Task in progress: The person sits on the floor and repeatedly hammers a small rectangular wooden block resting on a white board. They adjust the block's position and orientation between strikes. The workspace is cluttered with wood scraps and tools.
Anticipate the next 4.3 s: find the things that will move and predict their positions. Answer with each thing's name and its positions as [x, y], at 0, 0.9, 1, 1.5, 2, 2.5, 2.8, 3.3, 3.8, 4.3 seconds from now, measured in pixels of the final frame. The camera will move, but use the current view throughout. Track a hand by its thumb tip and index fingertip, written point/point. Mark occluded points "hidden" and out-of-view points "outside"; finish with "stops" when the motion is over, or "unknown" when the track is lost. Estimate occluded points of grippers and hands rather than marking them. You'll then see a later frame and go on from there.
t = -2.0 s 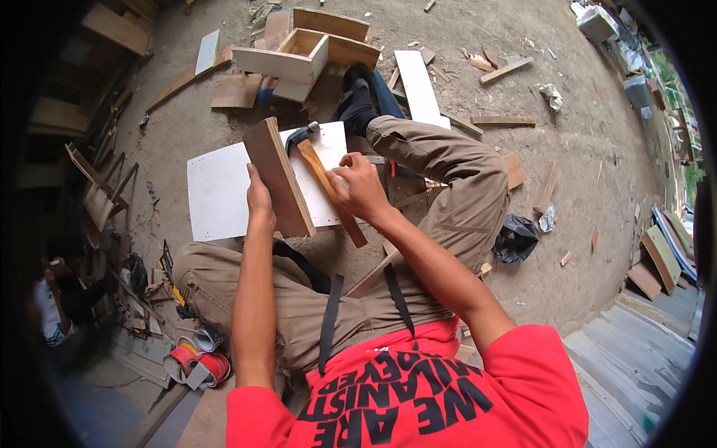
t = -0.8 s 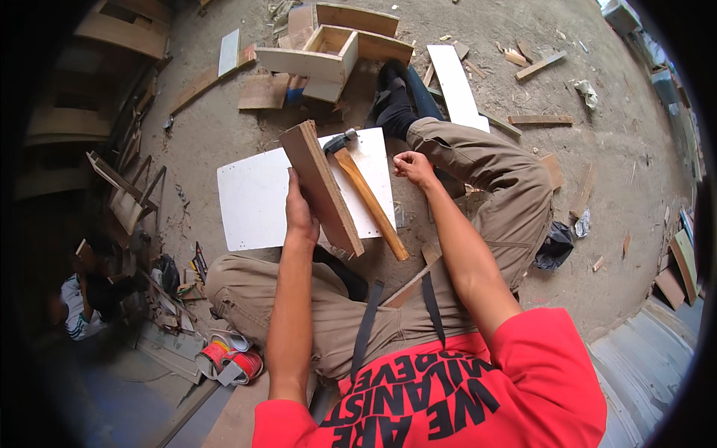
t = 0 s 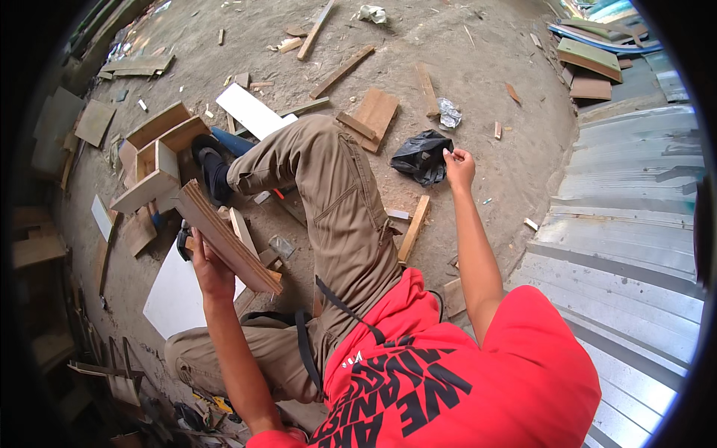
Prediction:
rectangular wooden block: [227, 239] [212, 280] [207, 280] [200, 257] [209, 246] stops
claw hammer with wooden handle: hidden [227, 237] [225, 234] [234, 205] [234, 167] [223, 190] [205, 170] [207, 170] [210, 173] [194, 159]
left hand: [192, 231]/[214, 214] [188, 273]/[194, 289] [186, 274]/[192, 289] [225, 243]/[177, 253] [232, 230]/[187, 241] stops
right hand: [446, 148]/[453, 152] [253, 254]/[255, 237] [252, 249]/[254, 233] [255, 226]/[262, 214] [254, 197]/[259, 209] [243, 197]/[259, 213] [223, 183]/[244, 199] [218, 166]/[243, 180] [221, 172]/[249, 181] [210, 165]/[237, 179]

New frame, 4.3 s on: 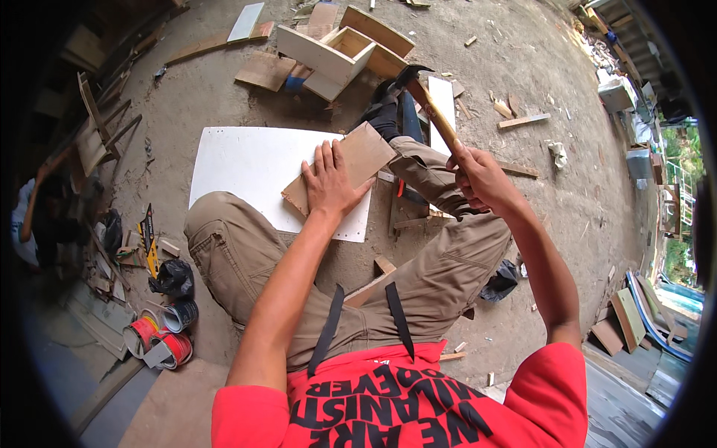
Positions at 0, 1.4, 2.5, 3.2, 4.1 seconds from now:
claw hammer with wooden handle: [440, 121] [427, 141] [430, 146] [439, 118] [436, 141]
right hand: [456, 148]/[450, 178] [446, 161]/[445, 184] [450, 166]/[456, 193] [452, 137]/[457, 166] [456, 154]/[460, 184]

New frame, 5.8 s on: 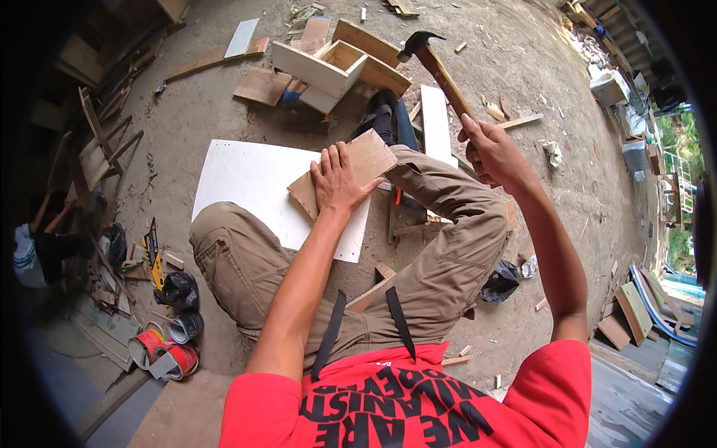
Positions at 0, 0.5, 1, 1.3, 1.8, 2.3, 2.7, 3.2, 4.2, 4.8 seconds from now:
rectangular wooden block: [343, 175] [344, 173] [343, 172] [340, 172] [341, 170] [341, 169] [341, 168] [343, 168] [342, 167] [339, 159]
claw hammer with wooden handle: [453, 94] [438, 102] [427, 117] [443, 93] [449, 98] [444, 96] [441, 98] [442, 105] [409, 165] [430, 168]
left hand: [384, 182]/[338, 142] [384, 179]/[339, 141] [384, 178]/[339, 139] [381, 178]/[334, 138] [380, 176]/[335, 138] [379, 177]/[335, 138] [379, 175]/[334, 139] [381, 177]/[338, 140] [381, 175]/[337, 138] [379, 166]/[332, 131]
right hand: [465, 121]/[462, 148] [450, 133]/[448, 160] [442, 147]/[445, 171] [456, 113]/[459, 141] [459, 125]/[453, 152] [454, 125]/[451, 150] [454, 133]/[451, 158] [451, 138]/[450, 162] [422, 205]/[428, 208] [431, 208]/[428, 213]

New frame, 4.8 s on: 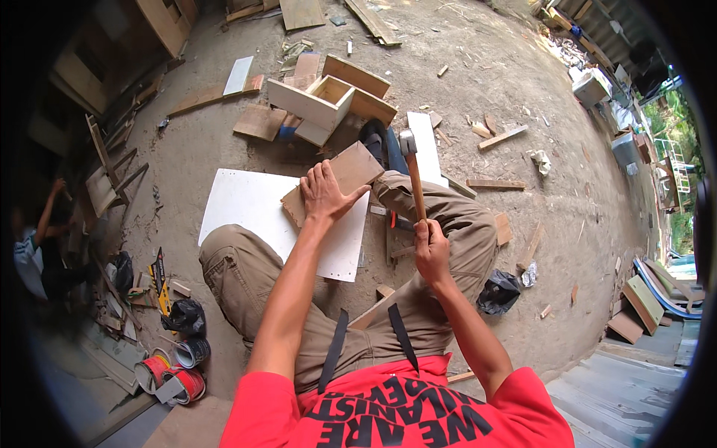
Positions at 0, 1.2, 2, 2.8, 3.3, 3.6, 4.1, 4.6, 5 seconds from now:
rectangular wooden block: [334, 186] [289, 161] [313, 141] [287, 134] [303, 156] [307, 177] [291, 193] [291, 187] [296, 181]
claw hammer with wooden handle: [417, 186] [380, 230] [378, 206] [383, 187] [345, 205] [339, 223] stops
left hand: [371, 189]/[326, 160] [269, 178]/[290, 167] [299, 155]/[272, 156] [277, 133]/[270, 157] [294, 154]/[277, 176] [297, 175]/[281, 197] [278, 192]/[265, 211] [279, 187]/[266, 205] [286, 181]/[271, 201]
right hand: [420, 223]/[419, 229] [443, 253]/[404, 255] [411, 249]/[391, 256] [388, 231]/[381, 228] [357, 229]/[362, 219] [374, 236]/[376, 235] [354, 262]/[358, 265] [356, 263]/[359, 265] [368, 252]/[366, 253]

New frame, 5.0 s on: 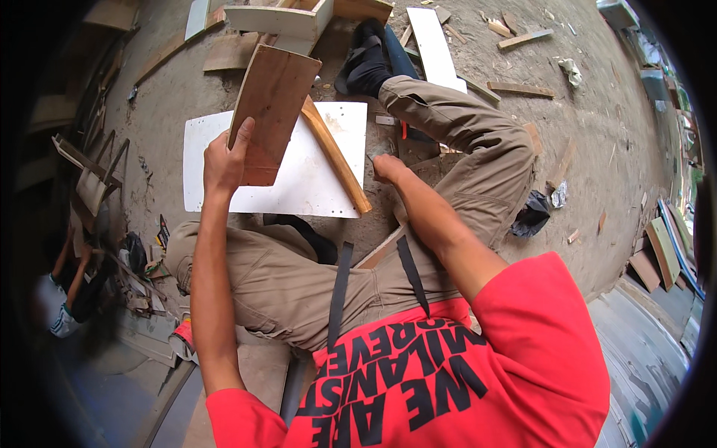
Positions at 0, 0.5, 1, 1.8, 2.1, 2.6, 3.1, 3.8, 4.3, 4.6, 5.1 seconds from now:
rectangular wooden block: [270, 113] [274, 109] [298, 85] [467, 119] [432, 110] [340, 99] [265, 118] [178, 223] [184, 239] [251, 187] [314, 154]
claw hammer with wooden handle: [332, 150] [332, 150] [332, 150] [332, 150] [332, 150] [332, 150] [332, 150] [332, 150] [329, 145] [337, 134] [413, 92]
black plastic bag: [531, 214] [531, 214] [531, 214] [515, 207] [516, 192] [518, 177] [553, 125] [254, 36] [206, 155] stops
left hand: [254, 119]/[248, 143] [256, 117]/[251, 142] [270, 93]/[271, 117] [463, 123]/[439, 125] [426, 119]/[406, 111] [324, 112]/[326, 110] [241, 142]/[262, 126] [167, 254]/[181, 227] [185, 267]/[197, 242] [238, 207]/[257, 195] [319, 183]/[310, 142]
right hand: [379, 169]/[378, 170] [360, 187]/[371, 190] [399, 122]/[411, 122] [519, 210]/[525, 237] [516, 200]/[522, 220] [517, 190]/[524, 199] [568, 139]/[572, 136] outside [295, 127]/[306, 92] [330, 140]/[341, 117] [403, 91]/[400, 96]

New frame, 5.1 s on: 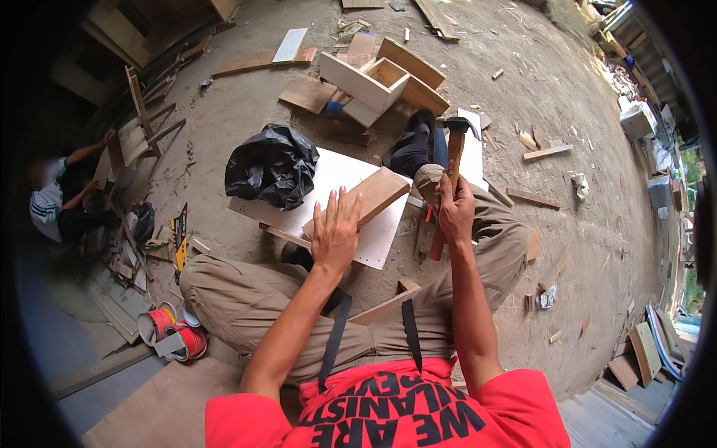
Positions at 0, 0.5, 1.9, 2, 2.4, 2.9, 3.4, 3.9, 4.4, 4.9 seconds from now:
rectangular wooden block: [358, 205] [364, 202] [373, 200] stops
claw hammer with wooden handle: [450, 179] [447, 198] [447, 176] [427, 193] [431, 187] [430, 202] [455, 150] [455, 140] [474, 126] [481, 166]
left hand: [353, 231]/[360, 194] [396, 218]/[363, 178] [418, 212]/[373, 166] stops
right hand: [444, 176]/[439, 180] [437, 200]/[442, 195] [439, 197]/[442, 187] [429, 209]/[431, 204] [433, 202]/[435, 199] [432, 221]/[433, 221] [440, 166]/[444, 170] [447, 153]/[444, 151] [472, 129]/[461, 139] [483, 171]/[465, 178]

